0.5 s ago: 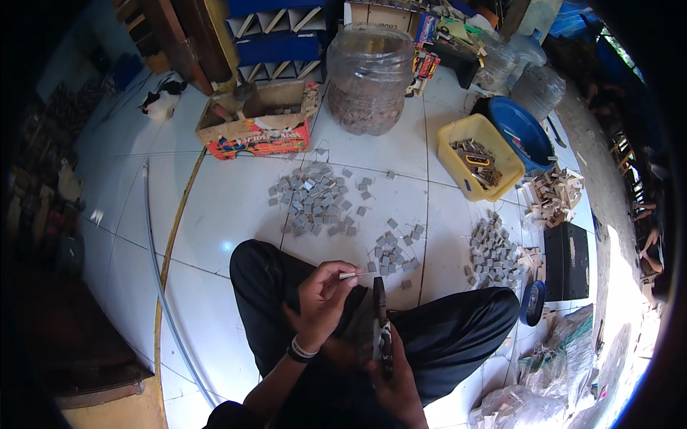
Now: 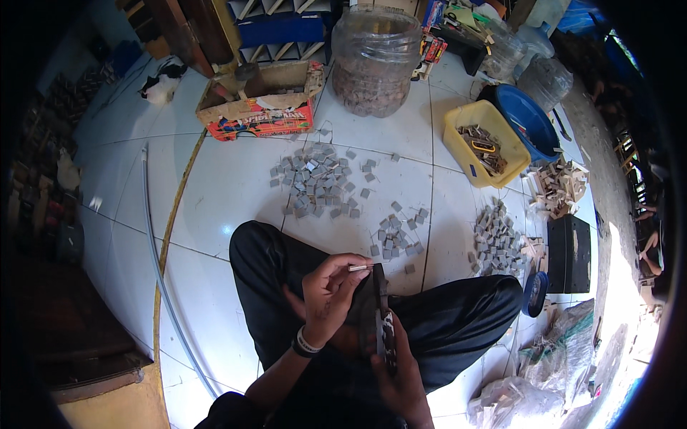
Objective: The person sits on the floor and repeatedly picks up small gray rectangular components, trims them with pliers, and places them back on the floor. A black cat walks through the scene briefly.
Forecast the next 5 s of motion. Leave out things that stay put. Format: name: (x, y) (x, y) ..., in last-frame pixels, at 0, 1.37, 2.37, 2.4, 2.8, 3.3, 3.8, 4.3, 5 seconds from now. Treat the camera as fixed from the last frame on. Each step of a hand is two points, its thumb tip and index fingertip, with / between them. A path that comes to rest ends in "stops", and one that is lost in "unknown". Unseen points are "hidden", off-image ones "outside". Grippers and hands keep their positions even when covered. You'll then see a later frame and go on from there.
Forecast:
small gray rectangular component: (357, 268) (359, 263) (354, 264) (354, 265) (350, 263) (371, 257) (374, 263) (375, 267) (378, 284)
left hand: (363, 271)/(363, 260) (361, 267)/(363, 254) (349, 259)/(359, 257) (349, 259)/(359, 257) (369, 264)/(372, 248) (364, 261)/(373, 257) (369, 267)/(376, 259) (370, 268)/(378, 258) (369, 280)/(377, 271)
right hand: (375, 354)/(393, 312) (376, 350)/(387, 307) (383, 345)/(391, 306) (383, 345)/(391, 306) (381, 346)/(391, 308) (380, 361)/(381, 319) (392, 356)/(400, 315) unknown

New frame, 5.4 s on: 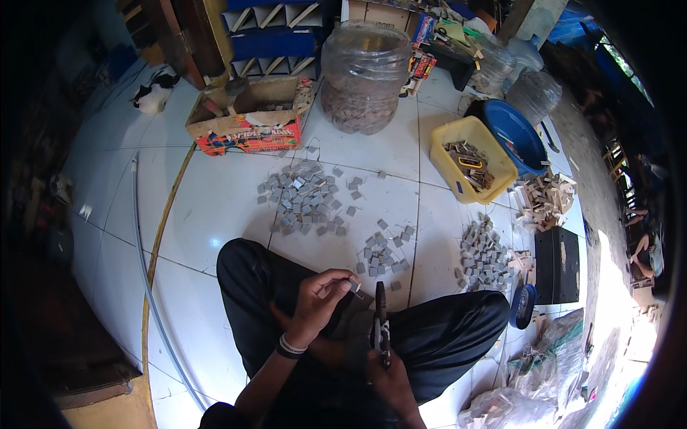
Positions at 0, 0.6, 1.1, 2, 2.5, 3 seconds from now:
pliers with worn handles: (381, 321) (413, 320) (411, 320) (381, 328) stops
small gray rectangular component: (361, 268) (365, 260) (368, 255) (359, 284) stops
left hand: (348, 283)/(353, 275) (370, 260)/(367, 242) (370, 268)/(371, 255) (363, 288)/(364, 277) (361, 293)/(363, 283) (359, 292)/(360, 277)
right hand: (369, 355)/(366, 358) (405, 344)/(395, 337) (402, 343)/(390, 336) (373, 373)/(372, 356) (368, 372)/(371, 358) (368, 374)/(371, 348)

